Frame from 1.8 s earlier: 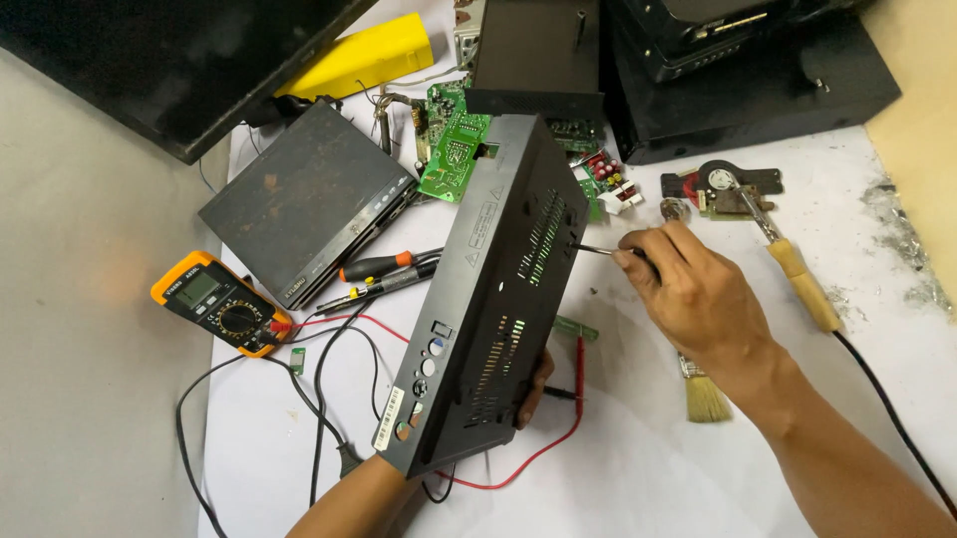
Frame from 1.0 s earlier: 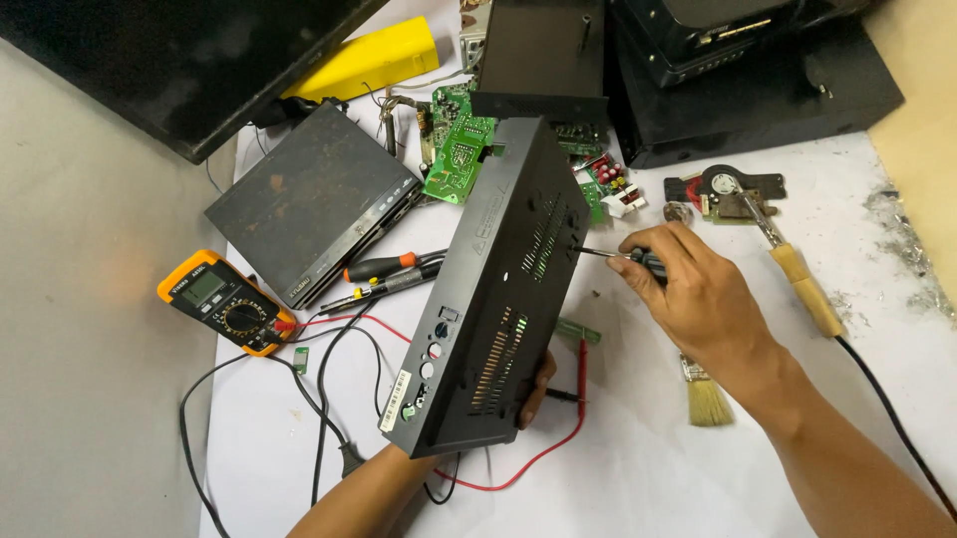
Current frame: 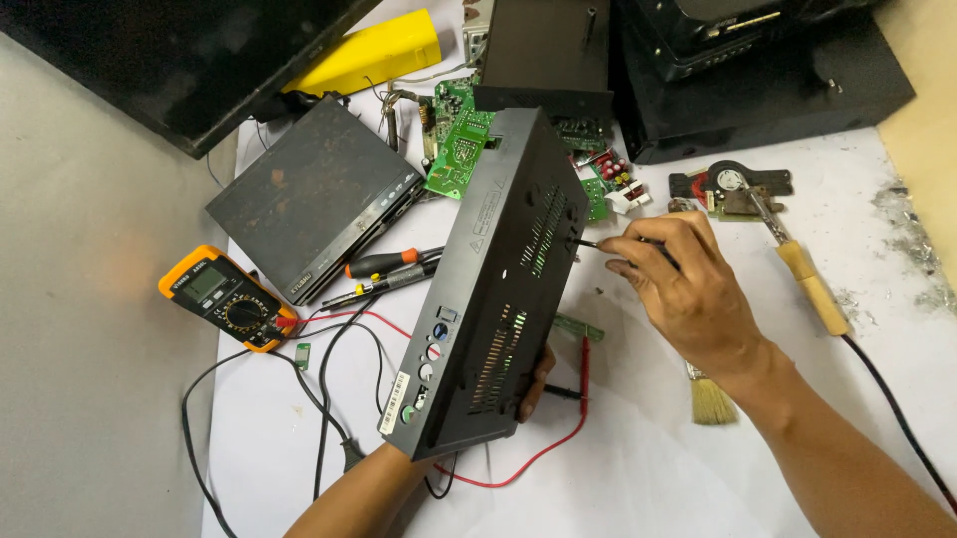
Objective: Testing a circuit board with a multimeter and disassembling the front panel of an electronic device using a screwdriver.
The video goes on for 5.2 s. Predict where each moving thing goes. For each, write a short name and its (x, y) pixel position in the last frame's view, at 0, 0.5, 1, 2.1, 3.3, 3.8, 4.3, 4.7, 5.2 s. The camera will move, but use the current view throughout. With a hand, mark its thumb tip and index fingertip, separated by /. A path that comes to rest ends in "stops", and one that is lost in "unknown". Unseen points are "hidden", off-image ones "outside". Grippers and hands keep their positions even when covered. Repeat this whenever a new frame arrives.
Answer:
black vented plastic chassis: (496, 288) (498, 289) (497, 291) (508, 293) (502, 290) (516, 287) (545, 276) (541, 258) (578, 248)
narrow black front panel with green circuit board: hidden hidden hidden hidden hidden hidden (449, 264) (443, 259) (414, 256)
black-handled screwdriver: (625, 251) (631, 252) (621, 255) (631, 253) (612, 287) (636, 279) (637, 367) stops
left hand: (464, 385)/(516, 382) (461, 391)/(515, 388) (474, 378)/(544, 375) (487, 349)/(534, 385) (448, 362)/(548, 398) (493, 328)/(478, 253) (485, 300)/(432, 235) (460, 294)/(422, 237) (416, 279)/(395, 231)
right hand: (609, 261)/(612, 244) (603, 263)/(622, 228) (607, 263)/(612, 246) (592, 257)/(606, 237) (587, 273)/(594, 262) (627, 296)/(639, 299) (635, 283)/(638, 318) (602, 319)/(586, 268) (648, 299)/(638, 244)

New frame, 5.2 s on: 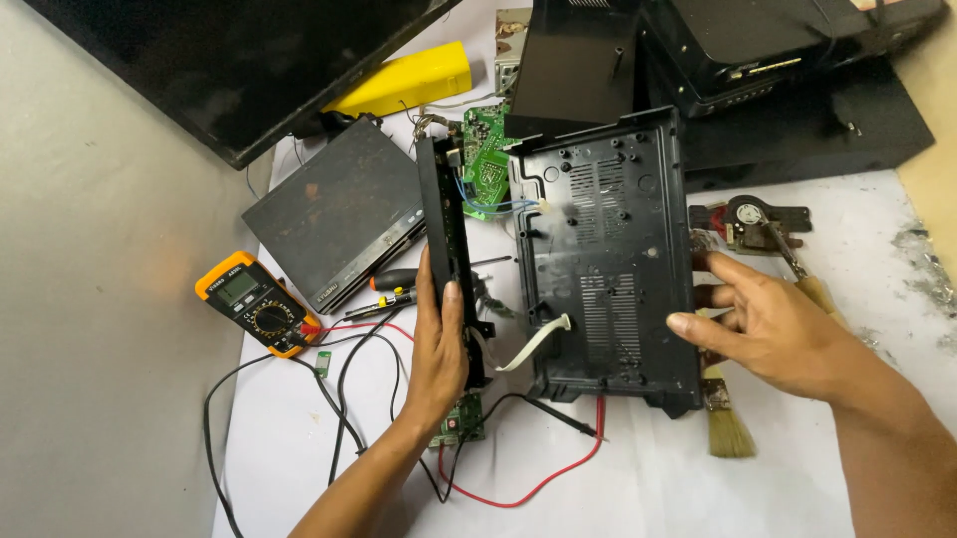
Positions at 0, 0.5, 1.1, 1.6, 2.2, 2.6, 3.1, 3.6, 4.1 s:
black vented plastic chassis: (606, 266) (605, 224) (371, 195) (365, 187) stops
narrow black front panel with green circuit board: (447, 266) (501, 298) (529, 319) (516, 297) (539, 308) stops
black-handled screwdriver: (658, 388) (658, 388) (658, 388) (658, 388) (651, 372) (649, 370) (649, 376) stops
left hand: (449, 288)/(430, 242) (477, 327)/(492, 269) (496, 346)/(526, 310) (482, 323)/(511, 286) (504, 338)/(533, 302) (508, 339)/(541, 308) stops
right hand: (673, 319)/(663, 266) (650, 262)/(639, 234) (393, 214)/(432, 191) (555, 297)/(540, 277) (638, 363)/(627, 346) (630, 367)/(628, 345) (629, 374)/(628, 350) stops

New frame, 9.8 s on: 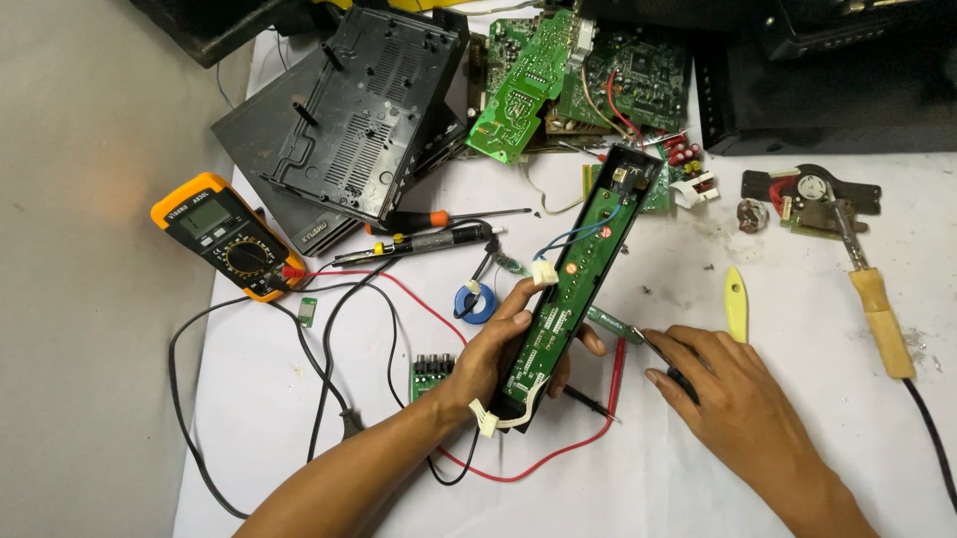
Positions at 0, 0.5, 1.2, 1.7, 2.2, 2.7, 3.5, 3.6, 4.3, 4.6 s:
narrow black front panel with green circuit board: (576, 285) (576, 286) (577, 284) (565, 277) (567, 277) (602, 315) (609, 321) stops
black-handled screwdriver: (668, 366) (668, 365) (667, 366) (668, 368) (672, 368) (746, 350) (778, 267) (771, 266) (761, 261) (758, 265)
left hand: (533, 313)/(571, 285) (532, 312)/(574, 278) (535, 312)/(571, 274) (533, 312)/(557, 262) (536, 313)/(558, 261) (563, 350)/(588, 285) (570, 358)/(598, 289) (576, 360)/(598, 288) (586, 362)/(593, 290) (592, 367)/(593, 289)
right hand: (651, 377)/(646, 333) (651, 377)/(646, 333) (650, 377)/(647, 332) (653, 378)/(648, 330) (660, 385)/(657, 328) (735, 356)/(736, 334) (772, 254)/(765, 248) (759, 252)/(756, 244) (745, 250)/(751, 241) (739, 253)/(754, 247)

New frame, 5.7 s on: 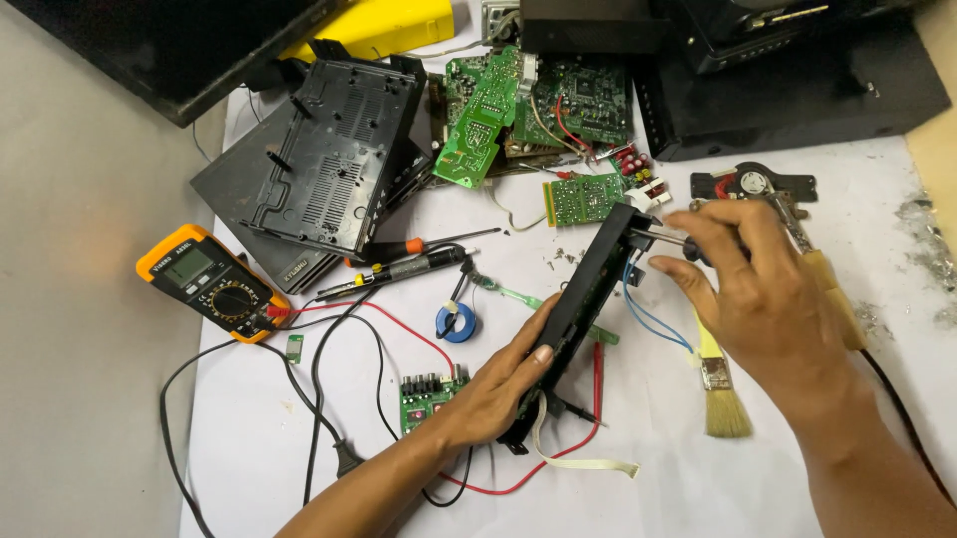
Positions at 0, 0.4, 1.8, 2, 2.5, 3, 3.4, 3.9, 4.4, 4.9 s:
black-handled screwdriver: (680, 242) (682, 242) (680, 240) (678, 242) (685, 240) (683, 242) (680, 243) (682, 243) (700, 237) (686, 251)
right hand: (656, 261)/(674, 214) (647, 261)/(685, 203) (648, 257)/(677, 211) (664, 248)/(674, 226) (649, 260)/(675, 216) (664, 248)/(674, 225) (660, 249)/(672, 227) (666, 255)/(665, 233) (686, 243)/(692, 221) (667, 256)/(671, 239)

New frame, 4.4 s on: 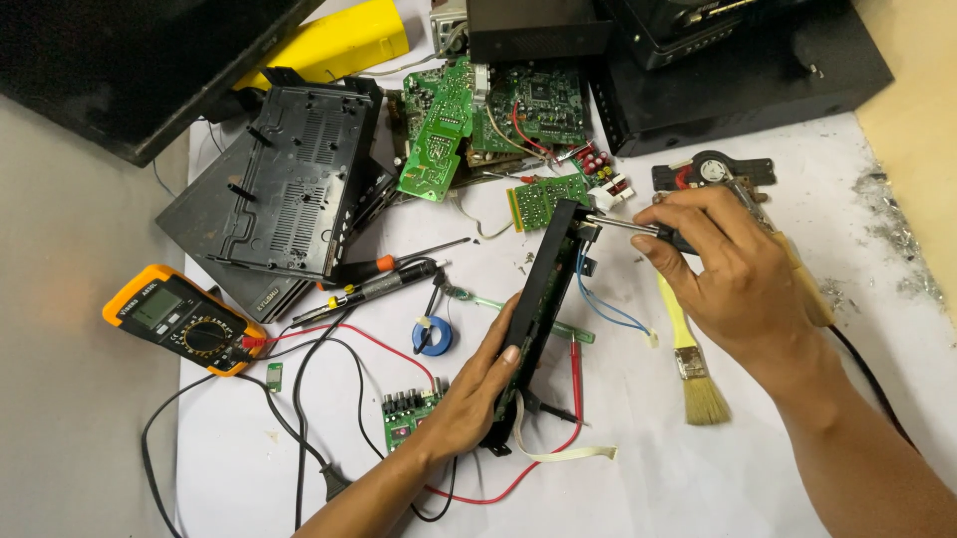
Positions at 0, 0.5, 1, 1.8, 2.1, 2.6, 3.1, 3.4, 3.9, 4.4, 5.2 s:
narrow black front panel with green circuit board: (545, 325) (549, 327) (566, 341) (562, 336) (558, 382) (541, 394) (538, 393) (507, 378) (502, 380) (512, 383) (520, 388)
black-handled screwdriver: (652, 230) (641, 245) (630, 274) (636, 269) (616, 292) (595, 300) (595, 302) (623, 268) (608, 275) (610, 279) (605, 286)
right hand: (639, 237)/(643, 215) (622, 251)/(626, 234) (622, 237)/(621, 246) (615, 253)/(613, 240) (593, 274)/(588, 261) (565, 294)/(564, 278) (565, 288)/(563, 277) (593, 263)/(590, 254) (591, 284)/(588, 259) (597, 280)/(599, 272) (592, 280)/(596, 282)

